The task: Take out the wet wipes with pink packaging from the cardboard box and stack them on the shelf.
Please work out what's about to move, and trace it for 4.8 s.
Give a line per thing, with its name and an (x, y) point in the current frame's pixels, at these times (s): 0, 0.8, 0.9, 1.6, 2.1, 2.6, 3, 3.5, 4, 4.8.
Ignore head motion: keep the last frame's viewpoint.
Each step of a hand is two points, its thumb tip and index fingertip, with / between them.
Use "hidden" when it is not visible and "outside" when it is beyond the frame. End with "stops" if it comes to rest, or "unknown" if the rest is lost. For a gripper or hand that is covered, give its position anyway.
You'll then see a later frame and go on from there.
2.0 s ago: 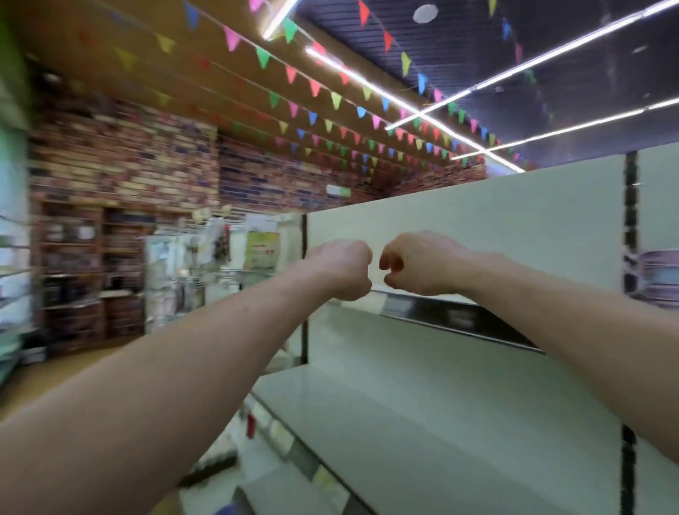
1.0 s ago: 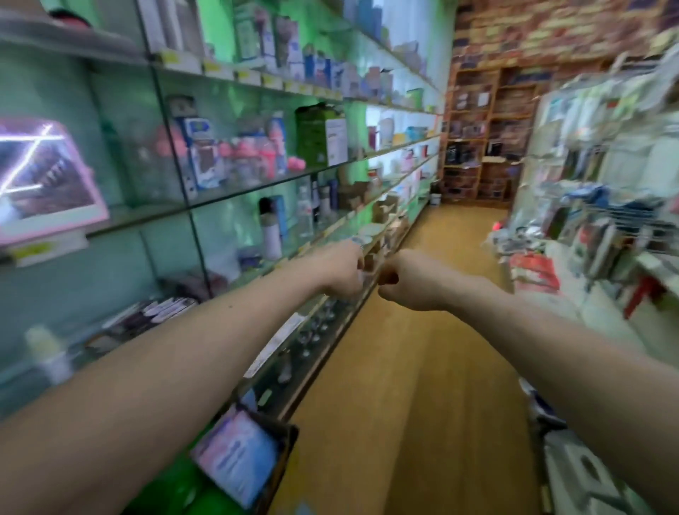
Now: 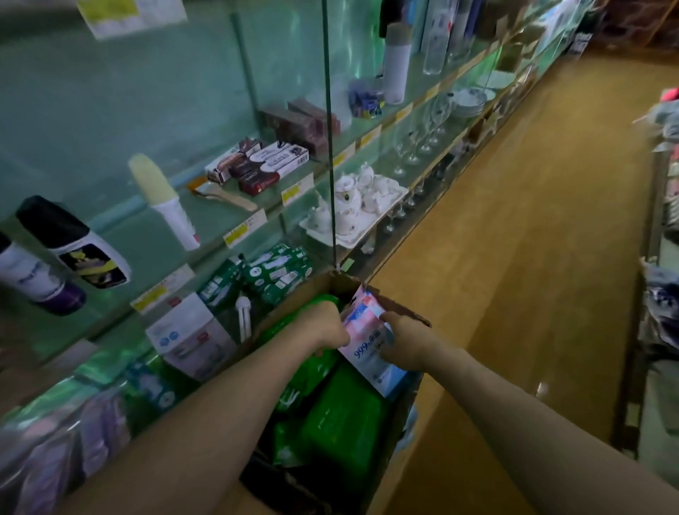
pink and blue wet wipes pack: (371, 343) (359, 331) (358, 331) (357, 298) (513, 192) hidden hidden hidden hidden hidden
pink and blue wet wipes pack: hidden (387, 347) (385, 347) (395, 316) (601, 217) hidden hidden hidden hidden hidden
left hand: (343, 334)/(333, 333) (355, 318)/(339, 311) (354, 319)/(338, 311) (350, 289)/(344, 284) (516, 170)/(519, 167) unknown
right hand: (381, 347)/(380, 314) (382, 346)/(386, 311) (379, 352)/(386, 321) (392, 303)/(393, 303) (605, 188)/(606, 203) unknown

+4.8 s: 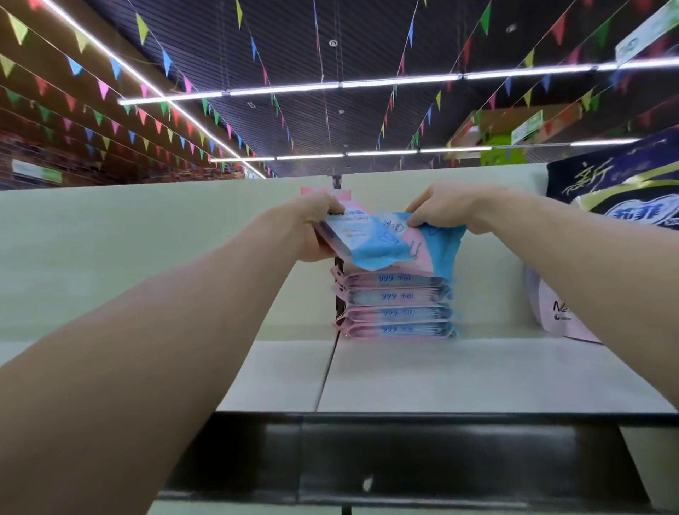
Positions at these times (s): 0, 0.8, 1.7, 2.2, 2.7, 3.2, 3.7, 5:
pink and blue wet wipes pack: (359, 234) (358, 231) (387, 233) (392, 244) (399, 244) (387, 247) stops
pink and blue wet wipes pack: (426, 246) (398, 264) stops
left hand: (343, 218)/(345, 226) (343, 219)/(342, 222) (343, 221)/(342, 231) (360, 221)/(358, 221) (386, 246)/(391, 238) (389, 257)/(378, 225) (365, 235)/(369, 287) (375, 251)/(375, 229)
right hand: (409, 222)/(399, 226) (410, 255)/(391, 245) (403, 250)/(381, 227) (413, 243)/(396, 236) (422, 271)/(406, 239) (419, 283)/(411, 235) (412, 296)/(410, 234) (406, 266)/(400, 221)

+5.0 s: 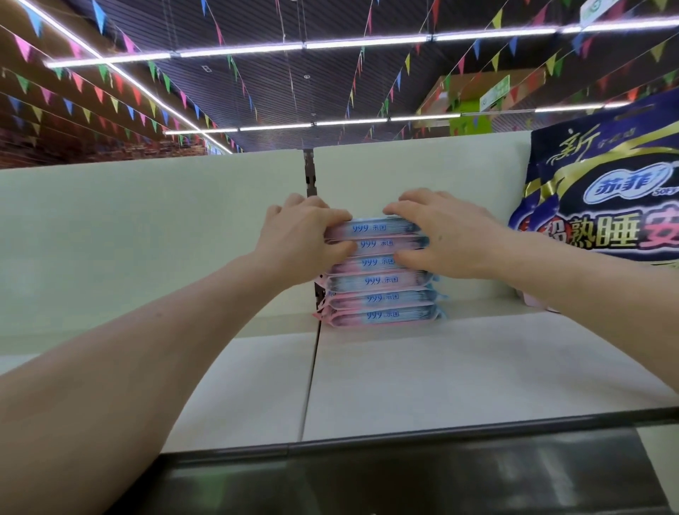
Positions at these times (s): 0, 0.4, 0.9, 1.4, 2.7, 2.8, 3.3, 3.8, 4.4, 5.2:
left hand: (355, 232)/(353, 208) (358, 230)/(348, 226) (306, 231)/(304, 194) (26, 295)/(34, 243) unknown
right hand: (389, 248)/(380, 198) (390, 249)/(372, 204) (323, 242)/(315, 215) (4, 319)/(11, 270) unknown

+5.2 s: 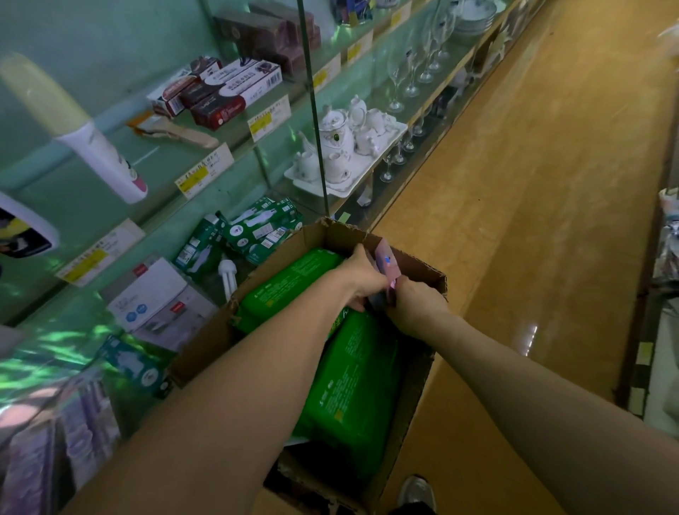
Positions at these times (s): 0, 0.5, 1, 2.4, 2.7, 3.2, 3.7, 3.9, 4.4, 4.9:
pink and blue wet wipes pack: (375, 294) (376, 298) (410, 220) hidden hidden hidden hidden hidden hidden hidden
pink and blue wet wipes pack: (388, 269) (370, 248) (393, 160) hidden hidden hidden hidden hidden hidden hidden
left hand: (390, 283)/(359, 243) (357, 260)/(349, 223) (353, 192)/(371, 180) unknown
right hand: (377, 295)/(394, 294) (379, 260)/(385, 235) (387, 149)/(408, 147) unknown

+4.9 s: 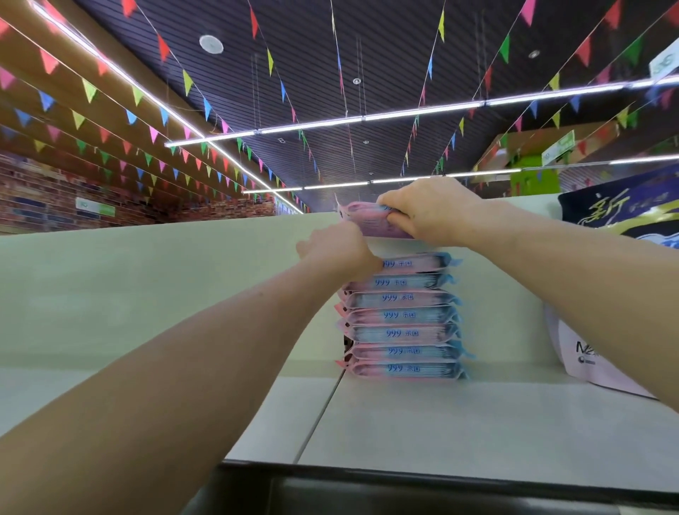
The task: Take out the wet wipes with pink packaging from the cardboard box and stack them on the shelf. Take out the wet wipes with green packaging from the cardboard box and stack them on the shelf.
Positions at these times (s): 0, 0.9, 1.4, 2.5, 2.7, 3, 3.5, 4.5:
pink and blue wet wipes pack: (382, 219) (379, 248) (389, 252) (376, 254) (376, 254) (376, 254) (376, 254) hidden
left hand: (382, 259)/(360, 255) (376, 244)/(372, 239) (381, 245)/(382, 246) (364, 253)/(362, 258) (364, 252)/(364, 260) (357, 259)/(355, 251) (189, 299)/(202, 260) unknown
right hand: (385, 208)/(381, 205) (373, 244)/(373, 235) (411, 250)/(414, 240) (396, 269)/(396, 243) (399, 267)/(396, 244) (385, 267)/(384, 243) (193, 322)/(196, 287) unknown

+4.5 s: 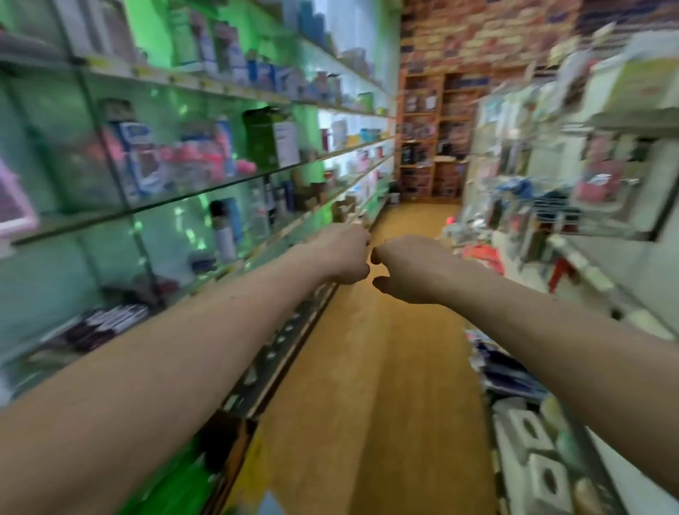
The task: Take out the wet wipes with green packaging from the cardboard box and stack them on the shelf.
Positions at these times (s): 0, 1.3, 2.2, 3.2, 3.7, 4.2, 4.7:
green wet wipes pack with white lid: (175, 483) (122, 464) (113, 440) (195, 283) (447, 156) outside outside
left hand: (364, 266)/(364, 255) outside/(122, 447) (110, 423)/(106, 428) (189, 245)/(213, 268) (405, 113)/(418, 159) outside outside
right hand: (374, 272)/(374, 262) outside/(127, 451) (183, 412)/(169, 437) (254, 248)/(288, 261) (496, 90)/(553, 118) outside outside

